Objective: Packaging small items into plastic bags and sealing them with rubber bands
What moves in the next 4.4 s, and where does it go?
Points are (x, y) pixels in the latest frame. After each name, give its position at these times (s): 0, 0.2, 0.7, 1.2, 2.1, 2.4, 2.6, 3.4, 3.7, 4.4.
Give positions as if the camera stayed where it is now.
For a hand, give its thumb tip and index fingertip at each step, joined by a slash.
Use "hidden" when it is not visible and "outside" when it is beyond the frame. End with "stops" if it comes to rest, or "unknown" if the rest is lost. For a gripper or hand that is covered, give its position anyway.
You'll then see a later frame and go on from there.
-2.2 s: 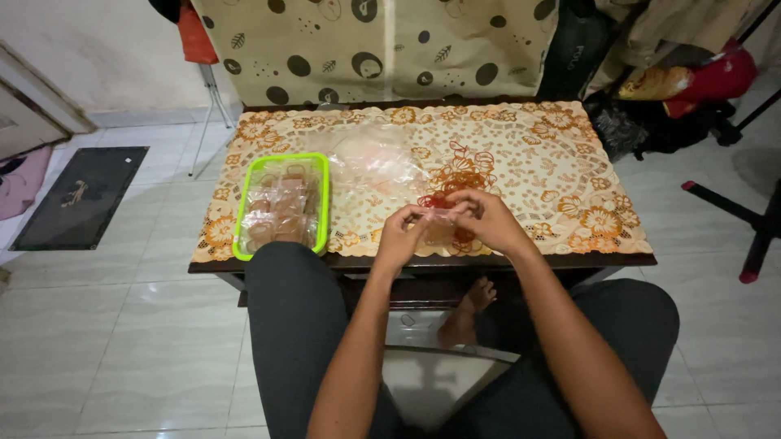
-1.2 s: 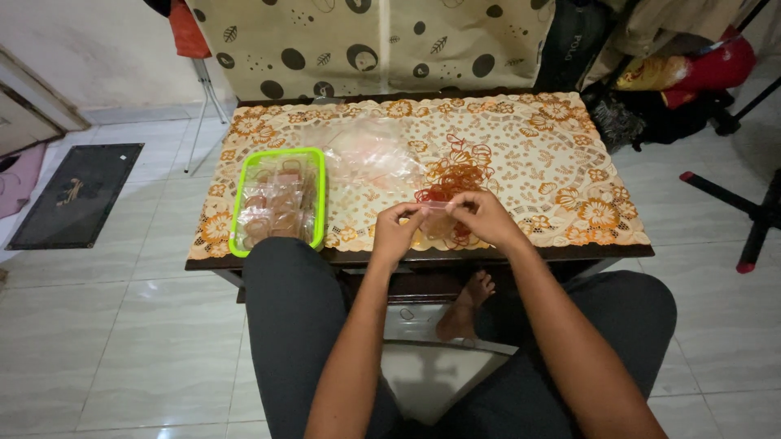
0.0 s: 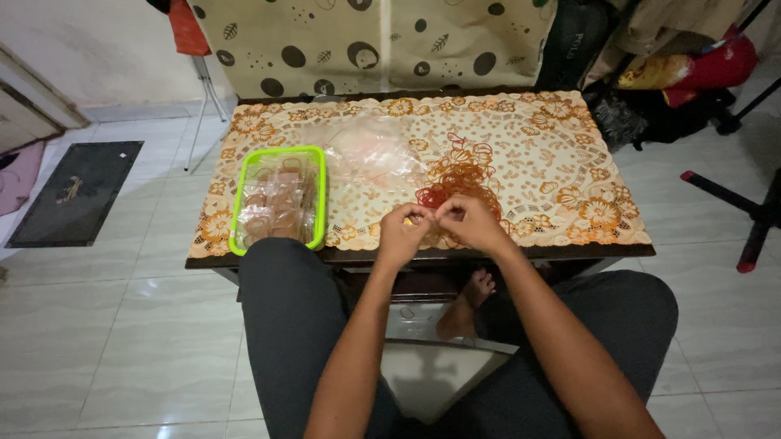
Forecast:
small clear zip bag of rubber bands: (434, 229) (431, 224) (431, 223) (429, 229) (424, 226) (412, 233) (399, 234) (292, 178) (278, 173) (278, 174)
left hand: (433, 220)/(432, 214) (426, 215)/(425, 209) (424, 211)/(423, 207) (435, 221)/(432, 214) (422, 214)/(420, 209) (411, 223)/(410, 218) (395, 223)/(394, 218) (281, 167)/(284, 171) (255, 157)/(258, 158) (275, 178)/(271, 176)
right hand: (439, 222)/(433, 218) (444, 220)/(439, 215) (449, 217)/(444, 212) (442, 219)/(440, 215) (436, 216)/(433, 211) (415, 225)/(414, 219) (400, 224)/(400, 220) (309, 165)/(308, 162) (293, 159)/(291, 154) (280, 160)/(279, 147)

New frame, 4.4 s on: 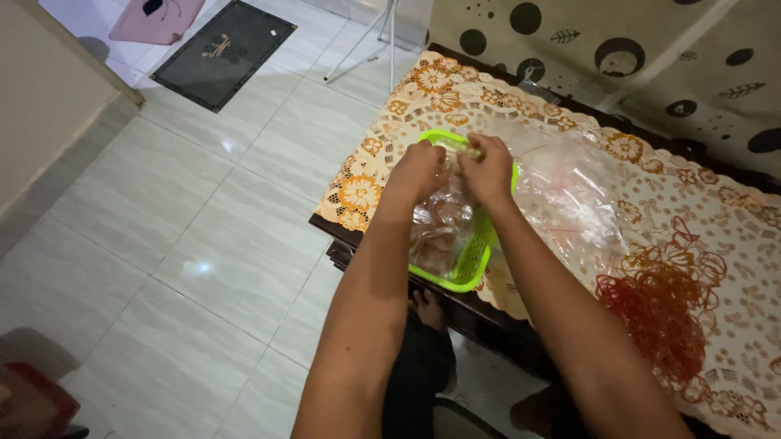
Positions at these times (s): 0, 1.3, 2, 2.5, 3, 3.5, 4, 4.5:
small clear zip bag: hidden hidden (569, 223) (602, 222) (650, 261) (674, 337) (662, 367) (662, 362)
left hand: (445, 176)/(440, 168) (525, 198)/(528, 186) (551, 222)/(555, 218) (591, 215)/(595, 220) (633, 251)/(632, 254) (685, 359)/(687, 353) (668, 431)/(718, 373) (652, 393)/(668, 321)
right hand: (461, 157)/(467, 140) (558, 210)/(555, 203) (579, 231)/(576, 229) (621, 227)/(609, 229) (670, 275)/(661, 272) (690, 325)/(673, 314) (658, 366)/(658, 351) (682, 384)/(680, 370)

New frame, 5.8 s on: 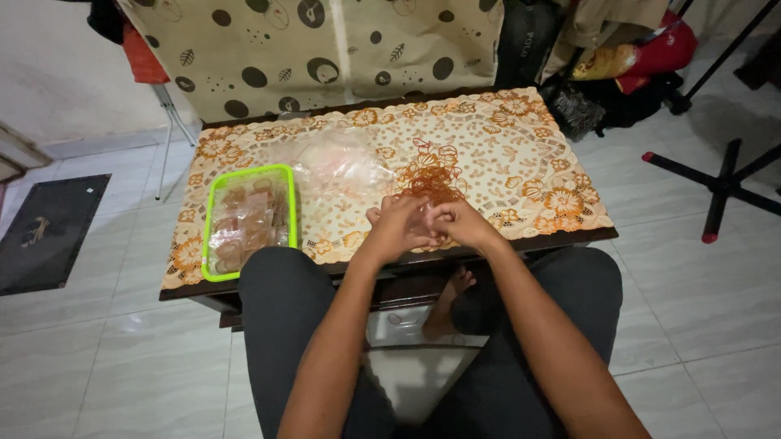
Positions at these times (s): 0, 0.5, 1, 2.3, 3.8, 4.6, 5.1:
small clear zip bag: (421, 222) (420, 224) (421, 225) (388, 217) (383, 222) stops
thin rubber band: hidden hidden hidden hidden (411, 206) (402, 214) (398, 218)
left hand: (429, 246)/(429, 202) (430, 241)/(430, 210) (428, 242)/(428, 210) (396, 226)/(386, 204) (393, 235)/(378, 208) (397, 236)/(381, 207) (404, 237)/(386, 207)
right hand: (430, 224)/(424, 217) (429, 222)/(423, 222) (431, 222)/(426, 223) (411, 208)/(423, 202) (415, 203)/(414, 201) (408, 211)/(408, 209) (407, 214)/(404, 211)

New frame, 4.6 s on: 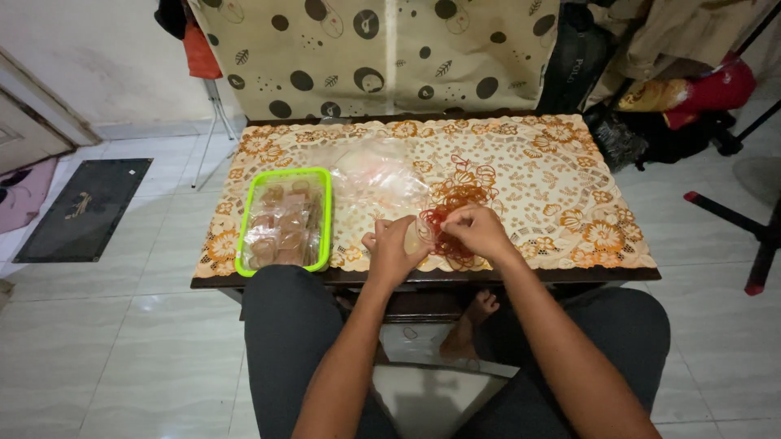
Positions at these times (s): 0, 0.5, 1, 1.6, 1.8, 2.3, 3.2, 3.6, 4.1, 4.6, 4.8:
thin rubber band: hidden hidden hidden (459, 242) (454, 233) (439, 219) (437, 223) hidden hidden hidden hidden
thin rubber band: hidden hidden hidden hidden hidden hidden hidden hidden (467, 232) (439, 215) (436, 217)
right hand: (442, 228)/(443, 225) (441, 230)/(438, 227) (454, 223)/(453, 219) (457, 242)/(460, 239) (457, 229)/(454, 228) (446, 221)/(444, 215) (445, 219)/(444, 215) (467, 247)/(466, 237) (469, 230)/(467, 230) (445, 214)/(445, 208) (441, 211)/(442, 205)

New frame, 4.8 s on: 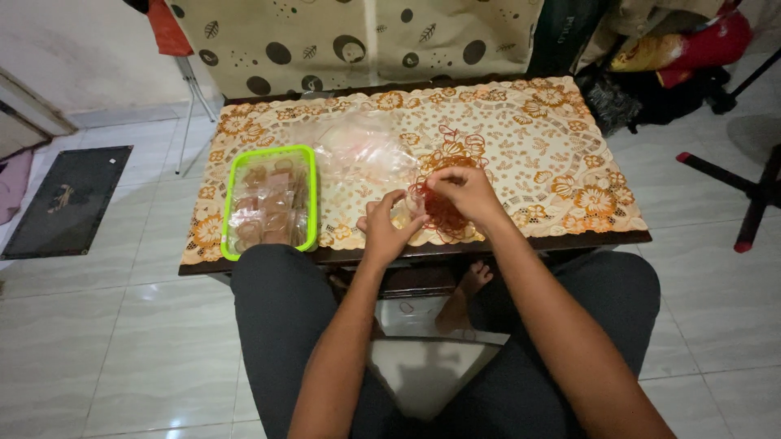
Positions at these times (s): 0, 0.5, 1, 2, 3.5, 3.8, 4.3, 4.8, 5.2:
thin rubber band: hidden hidden hidden (471, 212) (424, 200) (425, 208) (428, 208) hidden hidden
left hand: (426, 220)/(403, 193) (433, 215)/(409, 190) (431, 216)/(405, 189) (426, 221)/(402, 193) (429, 218)/(409, 191) (437, 228)/(425, 195) (439, 228)/(428, 197) (434, 223)/(417, 194) (431, 221)/(412, 192)
right hand: (428, 184)/(429, 177) (423, 200)/(421, 193) (452, 193)/(451, 189) (473, 213)/(475, 212) (430, 201)/(429, 197) (430, 210)/(428, 208) (436, 211)/(437, 221) (453, 205)/(454, 206) (462, 234)/(461, 223)

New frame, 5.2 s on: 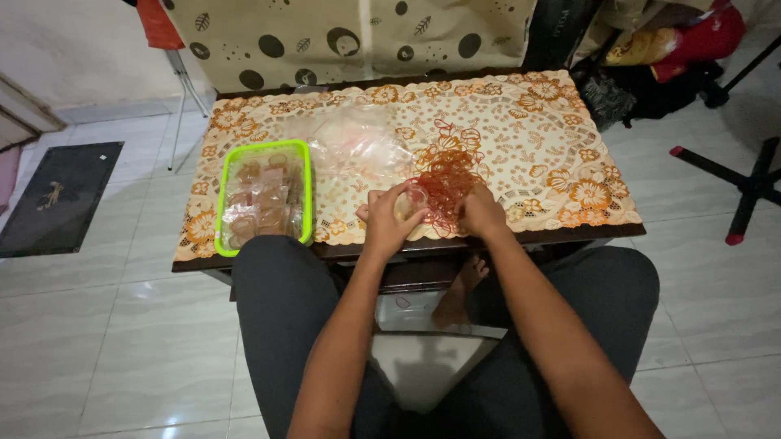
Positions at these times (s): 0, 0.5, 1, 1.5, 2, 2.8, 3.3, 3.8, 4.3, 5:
thin rubber band: hidden (458, 199) (463, 184) (466, 181) (445, 187) (423, 198) hidden hidden hidden hidden
thin rubber band: hidden hidden hidden hidden hidden hidden hidden (444, 203) (441, 181) (424, 205)
left hand: (427, 216)/(408, 187) (424, 217)/(405, 188) (425, 216)/(406, 187) (426, 216)/(407, 187) (423, 220)/(409, 191) (431, 222)/(418, 193) (417, 202)/(391, 184) (417, 206)/(391, 184) (424, 213)/(404, 187) (431, 227)/(423, 195)
right hand: (458, 229)/(457, 219) (457, 198)/(458, 199) (468, 180)/(462, 178) (471, 180)/(467, 174) (451, 184)/(446, 177) (426, 199)/(422, 193) (446, 203)/(445, 202) (442, 202)/(442, 201) (447, 177)/(445, 172) (426, 212)/(424, 217)

